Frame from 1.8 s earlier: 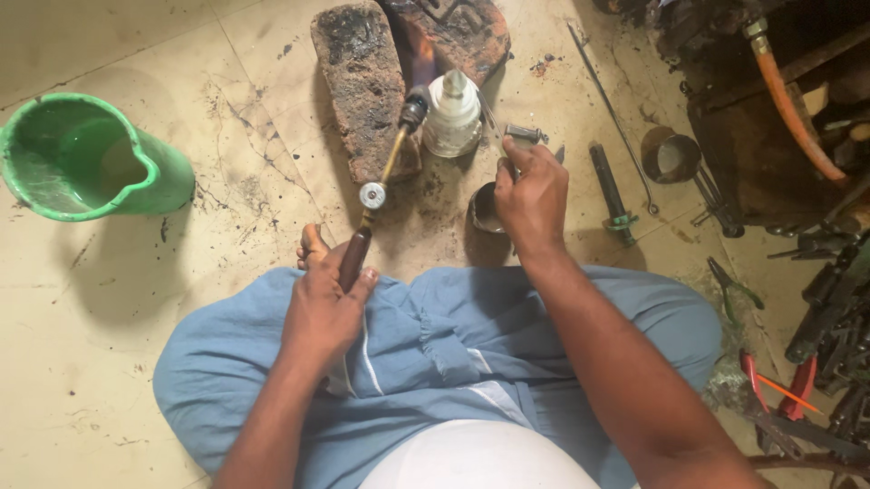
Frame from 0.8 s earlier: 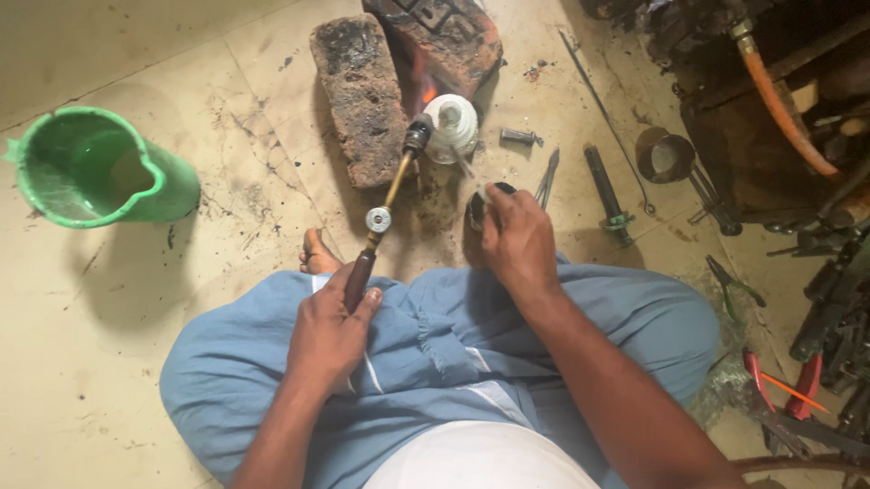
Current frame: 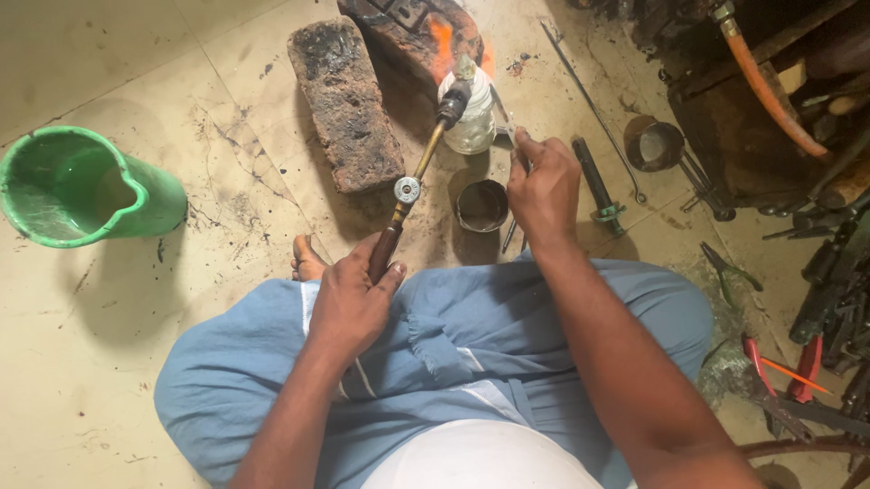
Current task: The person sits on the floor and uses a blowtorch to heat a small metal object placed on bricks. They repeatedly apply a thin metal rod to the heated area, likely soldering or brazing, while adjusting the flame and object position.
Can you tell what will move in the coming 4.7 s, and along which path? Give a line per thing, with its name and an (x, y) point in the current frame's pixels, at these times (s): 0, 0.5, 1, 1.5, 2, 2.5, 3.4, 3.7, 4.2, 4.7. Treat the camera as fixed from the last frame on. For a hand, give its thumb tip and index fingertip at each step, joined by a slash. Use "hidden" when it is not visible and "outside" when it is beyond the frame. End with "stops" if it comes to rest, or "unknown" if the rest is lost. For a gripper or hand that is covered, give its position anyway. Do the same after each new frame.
brass blowtorch with dark handle: (415, 178) (422, 174) (419, 175) (418, 173) (413, 167) (402, 156) (193, 216) (211, 244) (291, 231) (335, 235)
ornate silver bell-shaped ornament: (469, 113) (469, 113) (469, 113) (469, 113) (469, 113) (472, 93) (394, 76) (347, 62) (346, 71) (339, 69)
long metal tweezers: (508, 126) (513, 124) (515, 171) (515, 172) (516, 171) (525, 150) (476, 107) (417, 73) (421, 90) hidden
left hand: (400, 266)/(384, 236) (405, 261)/(389, 231) (405, 260)/(387, 231) (405, 257)/(386, 228) (403, 254)/(384, 224) (396, 245)/(379, 213) (241, 309)/(239, 316) (255, 332)/(248, 325) (310, 319)/(290, 292) (342, 320)/(325, 293)
right hand: (517, 156)/(518, 131) (519, 147)/(525, 123) (520, 188)/(522, 171) (517, 189)/(520, 170) (513, 190)/(521, 164) (530, 171)/(530, 156) (484, 120)/(480, 108) (435, 88)/(433, 78) (437, 110)/(435, 97) (485, 197)/(479, 177)

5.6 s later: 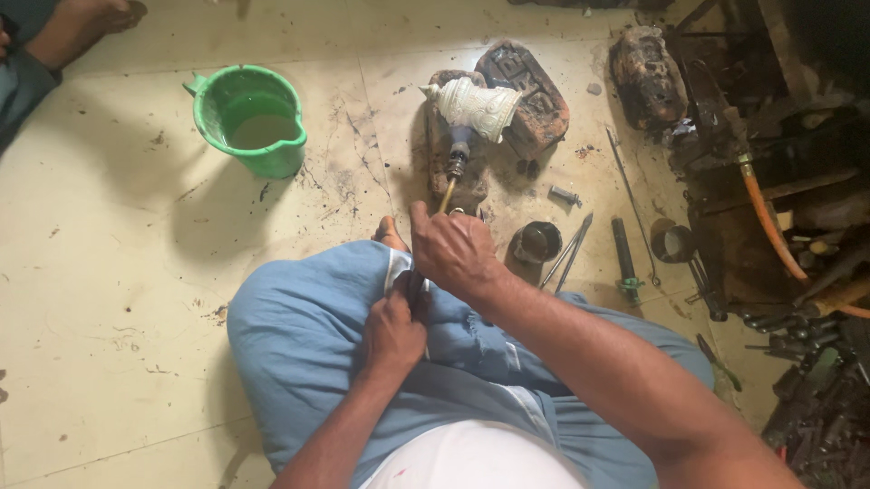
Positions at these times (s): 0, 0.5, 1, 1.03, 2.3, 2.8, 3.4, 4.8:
brass blowtorch with dark handle: (440, 213) (446, 211) (441, 211) (441, 212) (459, 221) (461, 223) (463, 223) (441, 234)
left hand: (423, 294)/(412, 274) (422, 296)/(416, 275) (419, 300)/(410, 274) (419, 301)/(410, 275) (429, 302)/(418, 274) (428, 308)/(422, 276) (425, 314)/(420, 277) (424, 302)/(410, 274)
right hand: (424, 231)/(428, 222) (430, 233)/(431, 226) (421, 239)/(424, 224) (422, 240)/(425, 224) (432, 246)/(442, 233) (443, 249)/(448, 241) (441, 249)/(447, 240) (506, 290)/(513, 289)

